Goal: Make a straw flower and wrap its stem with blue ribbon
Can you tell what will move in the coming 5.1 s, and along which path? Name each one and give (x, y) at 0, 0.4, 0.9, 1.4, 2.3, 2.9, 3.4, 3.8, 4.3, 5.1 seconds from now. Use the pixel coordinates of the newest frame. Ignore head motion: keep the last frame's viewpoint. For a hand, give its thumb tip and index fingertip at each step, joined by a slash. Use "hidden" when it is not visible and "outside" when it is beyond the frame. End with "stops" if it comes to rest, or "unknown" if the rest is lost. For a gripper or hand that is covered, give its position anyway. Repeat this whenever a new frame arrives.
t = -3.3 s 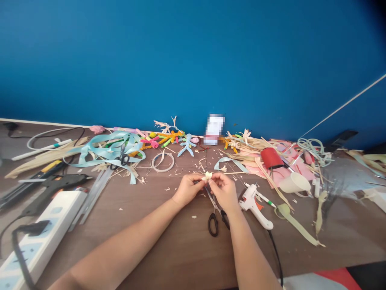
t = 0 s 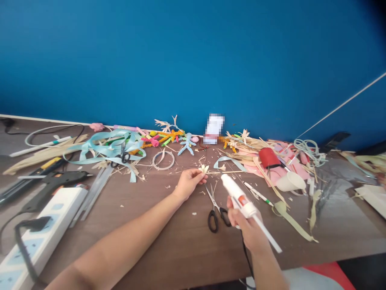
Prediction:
white hot glue gun: (238, 197) (220, 191) stops
right hand: (233, 206)/(230, 202) (217, 200)/(216, 202) (218, 199)/(218, 202) (217, 198)/(216, 200) (217, 199)/(215, 200) (216, 200)/(216, 201) (217, 199)/(215, 201) (216, 198)/(216, 200) (218, 198)/(218, 203) (219, 196)/(218, 200)

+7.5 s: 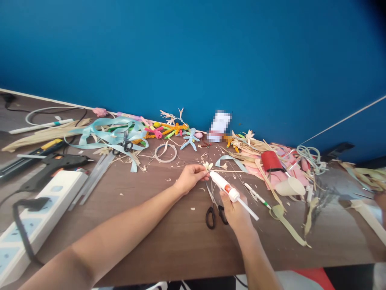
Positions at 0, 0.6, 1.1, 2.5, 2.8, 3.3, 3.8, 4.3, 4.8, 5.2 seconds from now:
right hand: (221, 190)/(222, 194) (221, 190)/(223, 195) (221, 189)/(222, 194) (225, 192)/(219, 191) (219, 195)/(216, 193) (218, 191)/(215, 191) (216, 192)/(215, 192) (217, 190)/(216, 188) stops

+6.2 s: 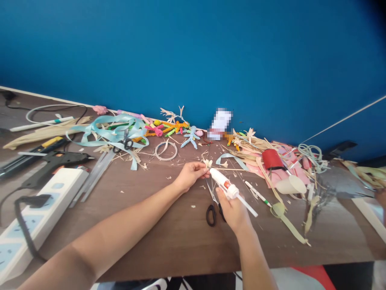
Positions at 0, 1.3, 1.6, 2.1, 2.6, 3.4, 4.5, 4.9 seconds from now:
right hand: (218, 189)/(217, 188) (219, 188)/(224, 197) stops

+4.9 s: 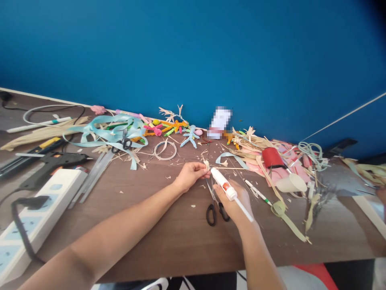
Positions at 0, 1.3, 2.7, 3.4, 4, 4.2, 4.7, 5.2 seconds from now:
white hot glue gun: (224, 184) (225, 186) (224, 184) (228, 185) (231, 185) (235, 186) (237, 184) (232, 187)

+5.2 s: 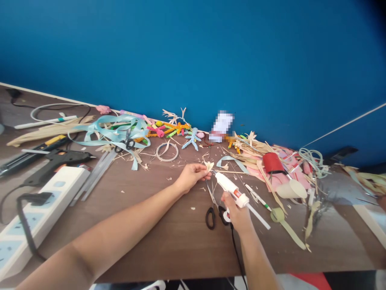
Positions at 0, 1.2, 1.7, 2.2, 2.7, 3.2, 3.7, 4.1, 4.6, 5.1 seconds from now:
white hot glue gun: (232, 190) (225, 188) (223, 188) (220, 189) (222, 189) (231, 192) (221, 191) stops
right hand: (224, 192)/(224, 198) (215, 191)/(221, 198) (217, 193)/(221, 196) (215, 196)/(221, 195) (215, 193)/(221, 197) (222, 193)/(226, 199) (216, 194)/(221, 199) (216, 194)/(221, 199) stops

